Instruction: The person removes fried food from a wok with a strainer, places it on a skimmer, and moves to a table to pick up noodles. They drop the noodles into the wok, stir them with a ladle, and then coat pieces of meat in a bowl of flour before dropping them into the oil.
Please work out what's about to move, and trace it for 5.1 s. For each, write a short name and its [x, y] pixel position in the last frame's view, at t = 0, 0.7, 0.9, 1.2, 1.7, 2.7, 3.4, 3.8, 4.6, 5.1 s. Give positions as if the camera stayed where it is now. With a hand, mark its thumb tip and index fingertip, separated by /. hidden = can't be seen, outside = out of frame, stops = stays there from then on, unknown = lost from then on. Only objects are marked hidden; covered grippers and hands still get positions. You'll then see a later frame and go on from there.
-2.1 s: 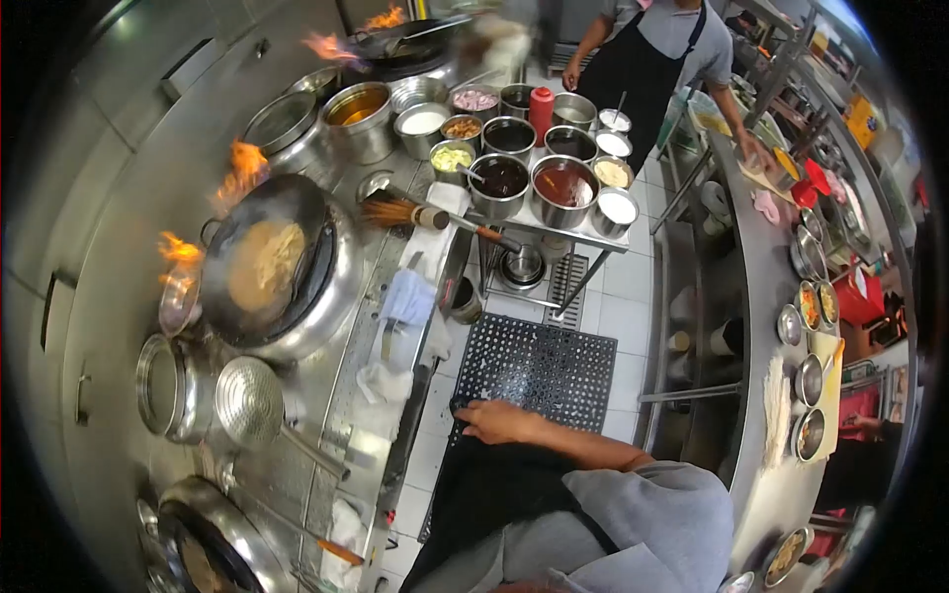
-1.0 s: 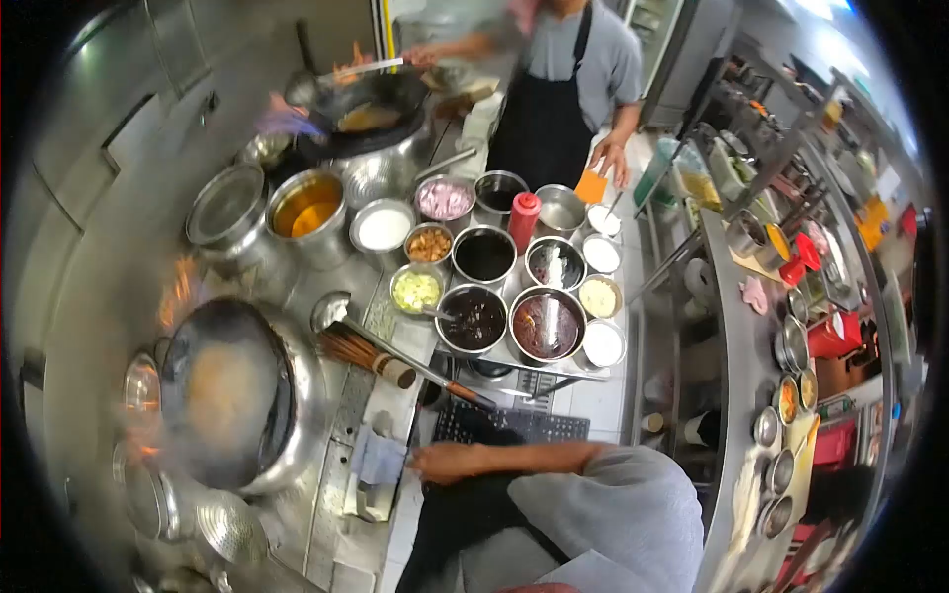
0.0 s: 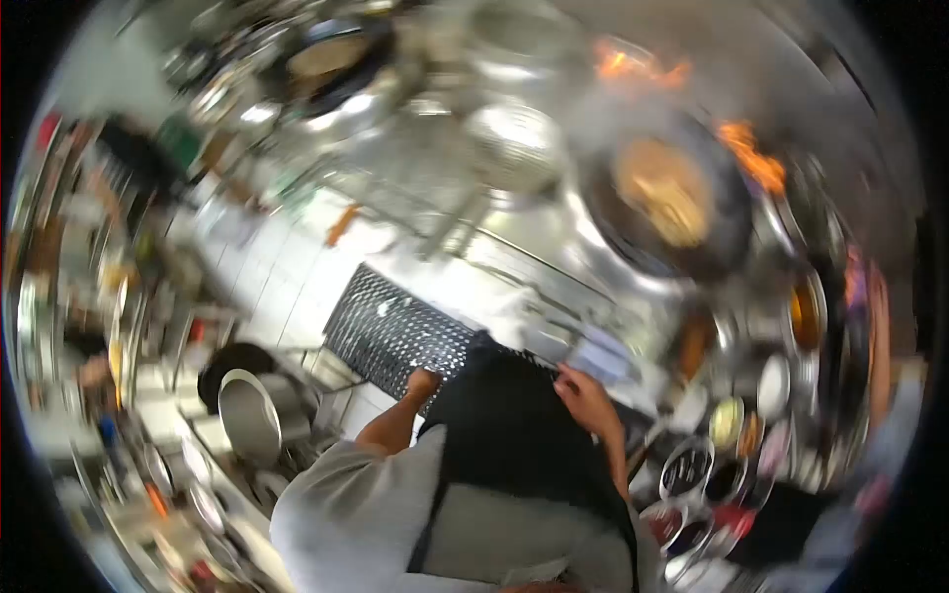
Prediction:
bundle of white noodles: outside outside outside outside outside [361, 579] [316, 548] [310, 466] [391, 356] [445, 235]
left hand: [437, 379]/[430, 381] [357, 431]/[361, 437] [353, 513]/[362, 517] [321, 554]/[331, 556] outside [346, 587]/outside [301, 555]/[299, 546] [280, 469]/[282, 455] [365, 369]/[367, 348] [404, 246]/[406, 219]
right hand: [559, 387]/[560, 366] [478, 368]/[471, 351] [472, 394]/[461, 380] [445, 432]/[434, 419] [356, 491]/[349, 476] [366, 545]/[365, 536] [325, 549]/[317, 541] [327, 473]/[320, 461] [442, 365]/[424, 346] [520, 279]/[495, 265]

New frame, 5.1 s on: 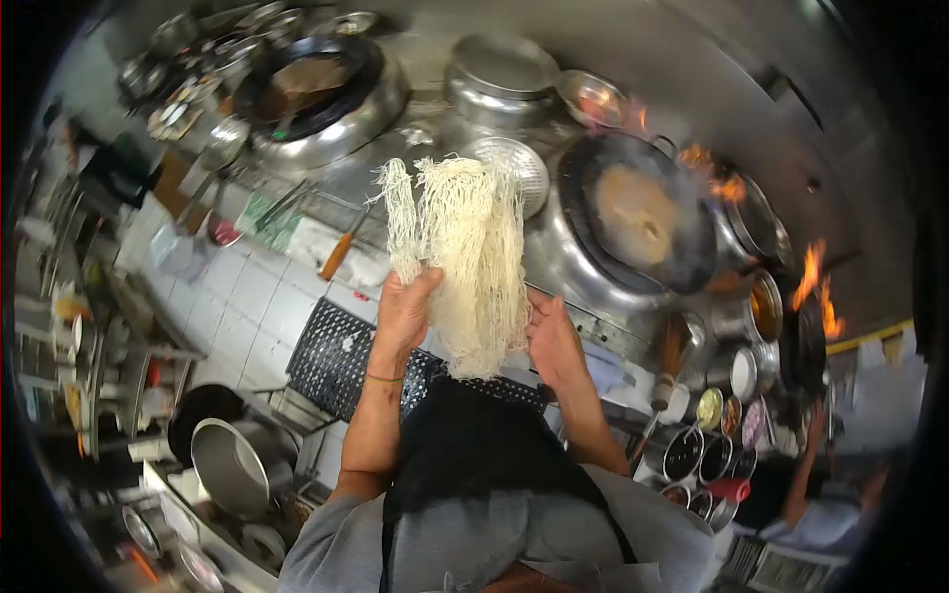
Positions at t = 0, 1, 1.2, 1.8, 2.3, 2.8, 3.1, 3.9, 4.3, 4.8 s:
bundle of white noodles: [469, 262] [712, 256] [713, 249] [700, 223] [648, 221] [649, 217] [654, 223] [639, 225] stops
left hand: [438, 273]/[435, 246] [691, 251]/[703, 248] [692, 247]/[704, 242] [684, 238]/[695, 233] [678, 295]/[691, 320] [642, 261]/[650, 246] [636, 236]/[657, 225] [613, 233]/[628, 241] [613, 230]/[627, 239] [600, 225]/[615, 236]
right hand: [553, 298]/[517, 289] [749, 291]/[767, 275] [754, 268]/[764, 246] [721, 240]/[728, 228] [669, 229]/[670, 219] [645, 247]/[645, 224] [639, 252]/[642, 229] [649, 430]/[646, 426] [649, 443]/[650, 439] [642, 438]/[650, 438]

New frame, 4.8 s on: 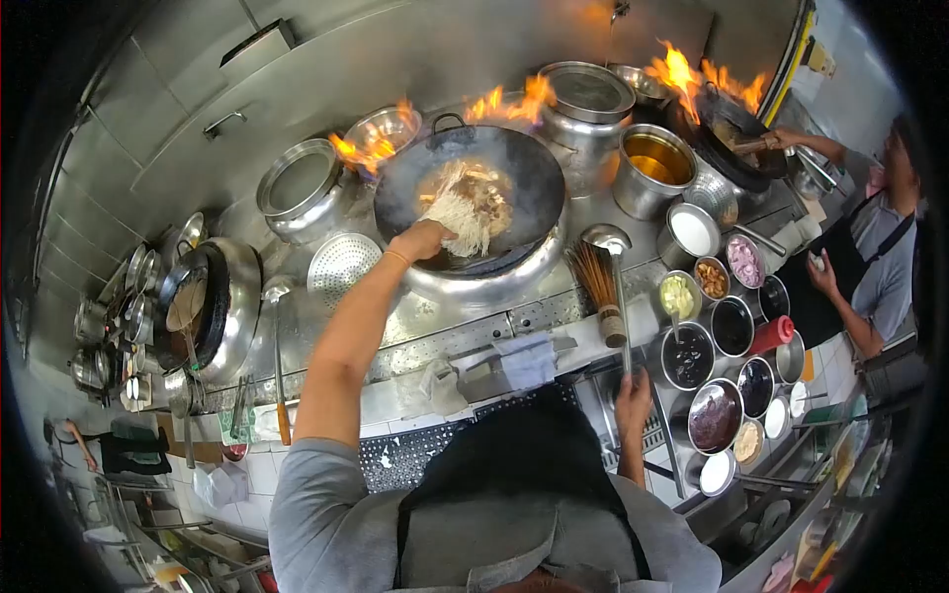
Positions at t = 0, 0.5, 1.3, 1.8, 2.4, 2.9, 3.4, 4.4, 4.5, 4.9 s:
long steel ladle: [621, 316] [621, 309] [622, 306] [550, 212] [501, 204] [484, 224] [499, 237] [522, 233] [524, 226] [504, 224]
left hand: [433, 245]/[455, 239] [448, 247]/[468, 243] [450, 247]/[469, 239] [451, 248]/[470, 233] [441, 253]/[458, 240] [451, 250]/[467, 238] [460, 246]/[470, 235] [446, 243]/[461, 235] stops
right hand: [628, 378]/[640, 369] [616, 380]/[639, 367] [618, 379]/[633, 359] [597, 304]/[601, 293] [552, 247]/[550, 217] [551, 257]/[539, 226] [580, 289]/[570, 255] [588, 290]/[579, 257] [588, 286]/[579, 253] [575, 285]/[566, 253]

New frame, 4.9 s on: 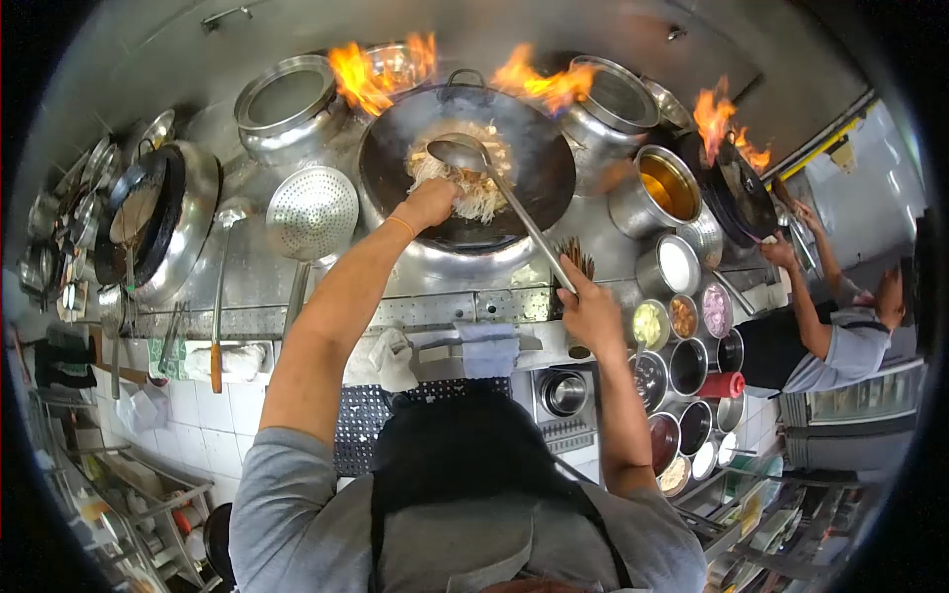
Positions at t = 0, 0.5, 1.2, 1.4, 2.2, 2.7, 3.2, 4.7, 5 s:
long steel ladle: [520, 213] [521, 214] [525, 204] [530, 178] [512, 178] [539, 210] [540, 228] [527, 214] [531, 216]
left hand: [441, 205]/[459, 198] [445, 179]/[458, 168] [440, 195]/[455, 189] [441, 195]/[454, 190] [445, 204]/[456, 197] [450, 200]/[453, 195] [446, 192]/[443, 191] [492, 244]/[476, 253] [490, 241]/[475, 252]
right hand: [567, 294]/[567, 258] [570, 287]/[569, 254] [571, 276]/[570, 245] [569, 264]/[569, 234] [550, 241]/[546, 209] [581, 297]/[582, 262] [592, 315]/[592, 276] [573, 293]/[568, 257] [581, 303]/[577, 265]

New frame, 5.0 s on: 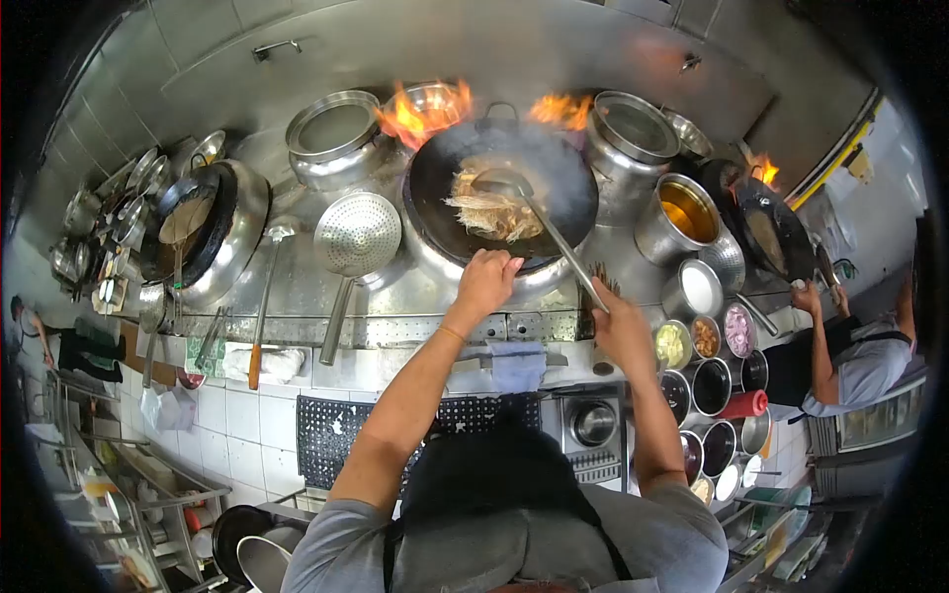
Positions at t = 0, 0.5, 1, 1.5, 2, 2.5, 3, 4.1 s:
long steel ladle: [555, 236] [564, 237] [545, 217] hidden hidden hidden [485, 232] [485, 232]
left hand: [519, 259]/[505, 270] [522, 261]/[509, 271] [521, 313]/[510, 294] [438, 591]/[440, 592] [465, 556]/[469, 555] [426, 566]/[435, 568] [306, 521]/[311, 528] [223, 451]/[225, 452]
right hand: [601, 315]/[597, 280] [599, 309]/[596, 280] [583, 266]/[587, 243] [425, 473]/[414, 460] [412, 449]/[404, 442] [388, 430]/[393, 426] [307, 452]/[306, 446] [182, 281]/[183, 272]

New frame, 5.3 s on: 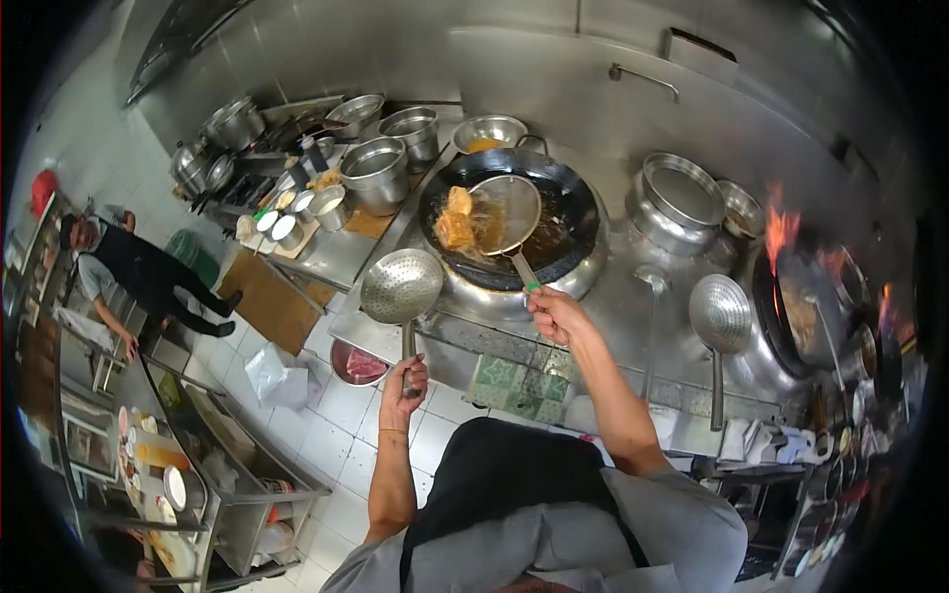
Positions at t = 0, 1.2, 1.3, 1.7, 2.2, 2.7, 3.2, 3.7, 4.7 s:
mesh strainer with green handle: [501, 215] hidden hidden [566, 153] [487, 211] [462, 199] [560, 185] [496, 186] [730, 164]
golden fried food pieces: [455, 219] [399, 280] stops
left hand: [408, 359]/[419, 359] [386, 368]/[391, 356] [388, 358]/[396, 353] [387, 370]/[394, 363] [367, 393]/[385, 398] [411, 496]/[408, 499] [399, 480]/[404, 480] [411, 495]/[410, 491] [445, 514]/[439, 516]
right hand: [535, 298]/[530, 294] [453, 343]/[458, 332] [466, 340]/[467, 331] [587, 269]/[587, 259] [537, 285]/[532, 282] [521, 283]/[514, 279] [603, 267]/[603, 264] [540, 254]/[535, 252] [727, 243]/[732, 235]

